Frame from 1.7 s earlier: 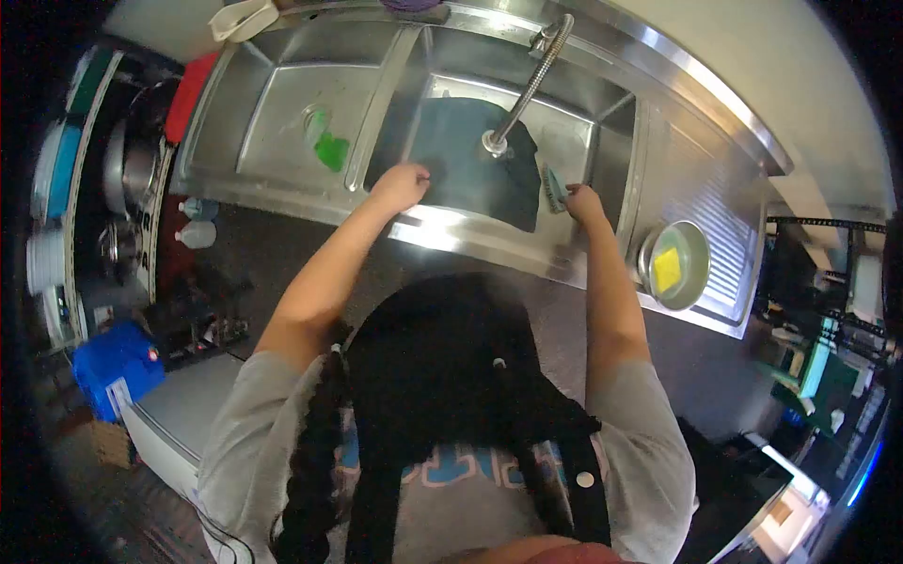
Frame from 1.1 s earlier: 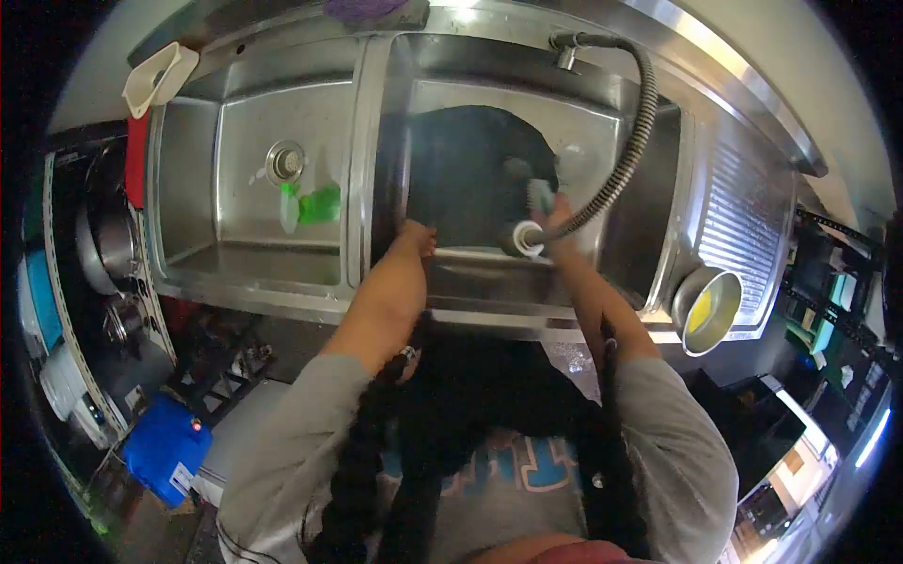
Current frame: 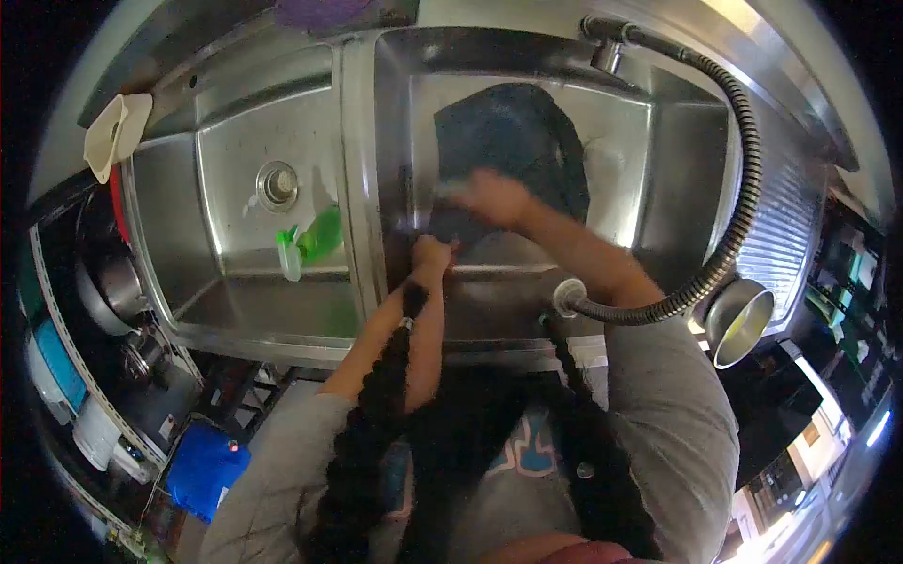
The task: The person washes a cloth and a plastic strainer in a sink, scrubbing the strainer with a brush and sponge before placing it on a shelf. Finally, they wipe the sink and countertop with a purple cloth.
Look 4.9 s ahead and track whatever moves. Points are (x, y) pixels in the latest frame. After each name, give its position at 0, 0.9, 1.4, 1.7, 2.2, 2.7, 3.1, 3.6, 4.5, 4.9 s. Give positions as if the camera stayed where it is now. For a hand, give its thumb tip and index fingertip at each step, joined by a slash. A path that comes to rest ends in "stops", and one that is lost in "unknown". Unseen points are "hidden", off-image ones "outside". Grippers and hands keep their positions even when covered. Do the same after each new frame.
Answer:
dark teal cloth: (508, 152) (499, 157) (506, 159) (514, 170) (521, 169) (504, 184) (505, 184) (505, 159) (493, 163) (502, 154)
light blue scrub brush: (454, 189) (554, 187) (557, 185) (491, 178) (499, 172) (541, 134) (529, 142) (617, 176) (469, 228) (452, 202)
left hand: (457, 235)/(447, 245) (462, 233)/(453, 245) (477, 157)/(460, 154) (440, 174)/(439, 174) (458, 223)/(435, 214) (430, 206)/(445, 211) (450, 166)/(459, 174) (472, 240)/(484, 213) (473, 258)/(470, 255) (470, 265)/(468, 259)
right hand: (468, 181)/(456, 161) (546, 215)/(539, 194) (557, 204)/(570, 174) (502, 192)/(500, 159) (517, 180)/(507, 157) (534, 163)/(531, 134) (534, 154)/(551, 122) (611, 194)/(628, 158) (496, 238)/(467, 216) (479, 189)/(462, 172)

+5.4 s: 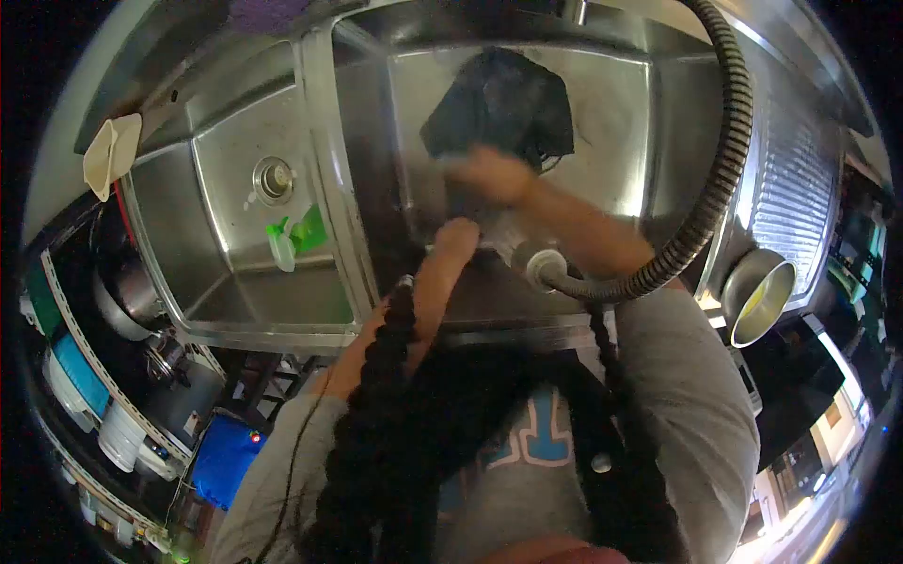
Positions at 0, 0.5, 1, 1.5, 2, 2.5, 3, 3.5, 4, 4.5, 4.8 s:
dark teal cloth: (497, 120) (502, 137) (550, 143) (474, 187) (526, 189) (535, 195) (468, 206) (521, 205) (544, 202) (465, 214) (470, 244)
light blue scrub brush: (451, 164) (539, 143) (571, 148) (600, 155) stops
left hand: (471, 241)/(467, 232) (473, 206)/(461, 195) (513, 160)/(510, 161) (437, 170)/(474, 174) (533, 191)/(537, 195) (504, 204)/(497, 189) (458, 193)/(495, 196) (546, 205)/(551, 205) (514, 211)/(507, 195) (441, 200)/(467, 197) (471, 186)/(500, 187)
right hand: (469, 159)/(453, 146) (561, 164)/(553, 133) (601, 171)/(609, 135) (491, 211)/(504, 184) (533, 204)/(546, 188) (568, 193)/(580, 171) (498, 215)/(508, 194) (512, 223)/(532, 200) (574, 170)/(571, 174) (490, 220)/(495, 190) (449, 277)/(471, 246)

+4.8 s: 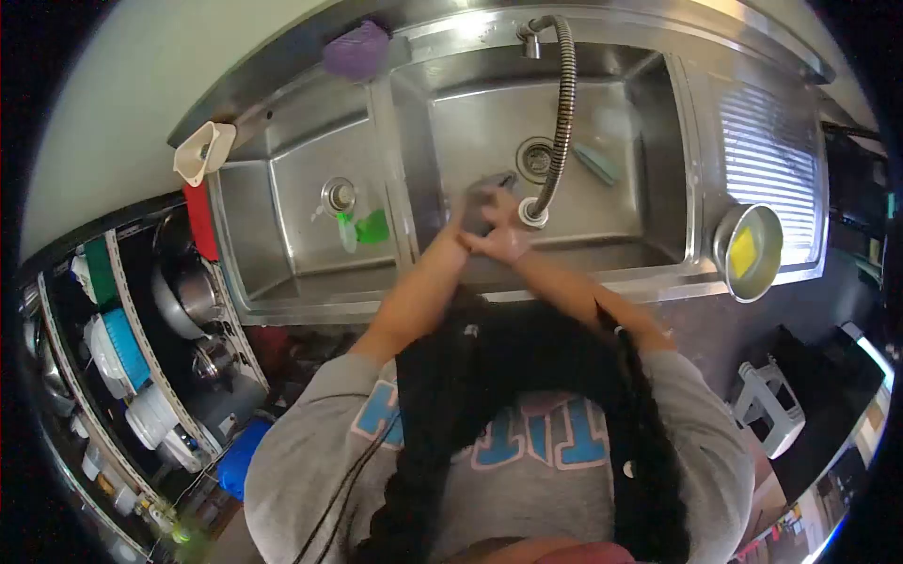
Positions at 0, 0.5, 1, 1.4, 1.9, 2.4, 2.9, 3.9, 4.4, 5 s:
dark teal cloth: (483, 206) (536, 174) (489, 203) (479, 199) (512, 200) (524, 199) (543, 202) (496, 200) (524, 214) (547, 207)
left hand: (481, 169)/(502, 172) (529, 194)/(527, 188) (446, 177)/(442, 174) (431, 190)/(423, 165) (510, 201)/(511, 179) (492, 185)/(512, 185) (550, 165)/(571, 187) (498, 183)/(507, 184) (517, 184)/(524, 184) (527, 176)/(543, 179)
right hand: (467, 224)/(481, 203) (528, 164)/(537, 171) (552, 205)/(565, 200) (546, 196)/(548, 187) (571, 210)/(567, 206) (537, 216)/(541, 190) (706, 362)/(705, 343) (524, 488)/(520, 491) (632, 271)/(629, 266) (529, 71)/(526, 54)

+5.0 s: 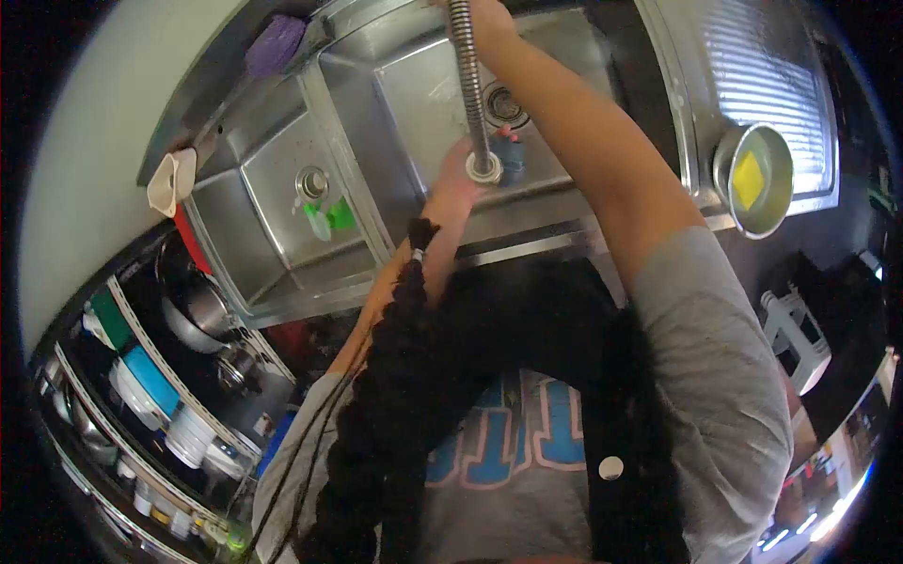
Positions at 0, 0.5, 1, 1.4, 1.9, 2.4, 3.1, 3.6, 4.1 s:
dark teal cloth: (508, 155) (477, 175) (431, 167) (403, 181) hidden hidden hidden (521, 332) (609, 422)
left hand: (479, 126)/(498, 126) (469, 147)/(465, 146) (431, 159)/(428, 153) (369, 155)/(393, 162) (384, 128)/(401, 139) (477, 175)/(460, 191) (467, 210)/(474, 207) (522, 301)/(528, 288) (628, 400)/(624, 397)
right hand: (451, 14)/outside outside (451, 158)/(438, 160) (402, 141)/(391, 141) (367, 199)/(363, 192) (419, 240)/(414, 237) (435, 261)/(427, 236) (533, 358)/(548, 357) (607, 430)/(619, 430)

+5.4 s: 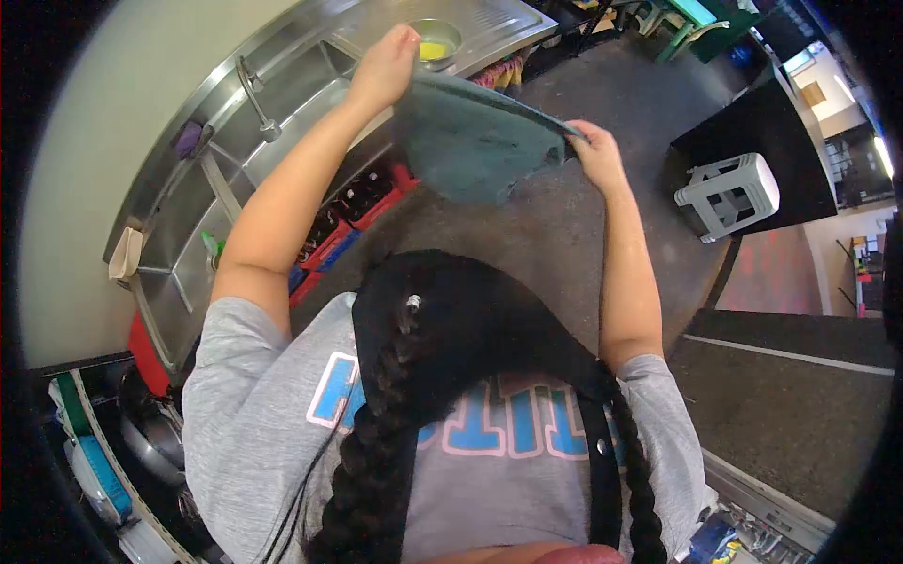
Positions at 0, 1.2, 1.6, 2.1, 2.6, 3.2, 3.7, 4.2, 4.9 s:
dark teal cloth: (477, 138) (522, 224) (532, 209) (511, 151) (509, 108) (539, 158) (521, 142) (463, 115) (441, 125)
left hand: (420, 37)/(414, 39) (459, 188)/(459, 183) (460, 165)/(456, 148) (451, 129)/(441, 113) (486, 114)/(485, 111) (450, 102)/(441, 103) (446, 104)/(440, 104) (448, 122)/(447, 117) (416, 108)/(414, 106)
right hand: (567, 133)/(561, 126) (607, 238)/(599, 241) (618, 224)/(628, 204) (580, 161)/(584, 161) (518, 109)/(523, 102) (542, 157)/(546, 162) (522, 144)/(528, 147) (474, 109)/(474, 110) (457, 130)/(458, 134)

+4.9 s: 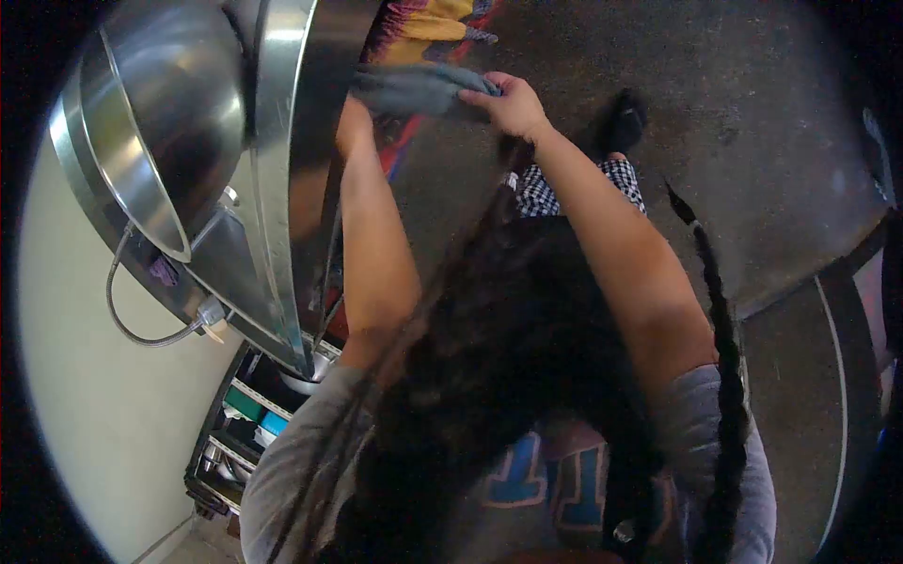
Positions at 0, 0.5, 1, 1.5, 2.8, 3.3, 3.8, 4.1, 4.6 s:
clear round plastic strainer: (242, 102) (242, 102) (242, 102) (242, 102) (246, 106) (290, 117) (294, 239) (295, 237) (296, 232)
metal faucet handle: (143, 228) (143, 228) (143, 228) (143, 228) (143, 228) (143, 228) (142, 236) (160, 213) (153, 206)
left hand: (342, 87)/(338, 72) (376, 116)/(379, 109) (363, 136)/(367, 124) (374, 374)/(370, 355) (187, 192)/(178, 173) (223, 141)/(226, 137) (257, 278)/(259, 269) (241, 302)/(244, 296) (235, 288)/(240, 283)
right hand: (462, 97)/(472, 92) (378, 72)/(374, 62) (361, 75)/(351, 60) (708, 237)/(706, 185) (112, 189)/(101, 101) unknown

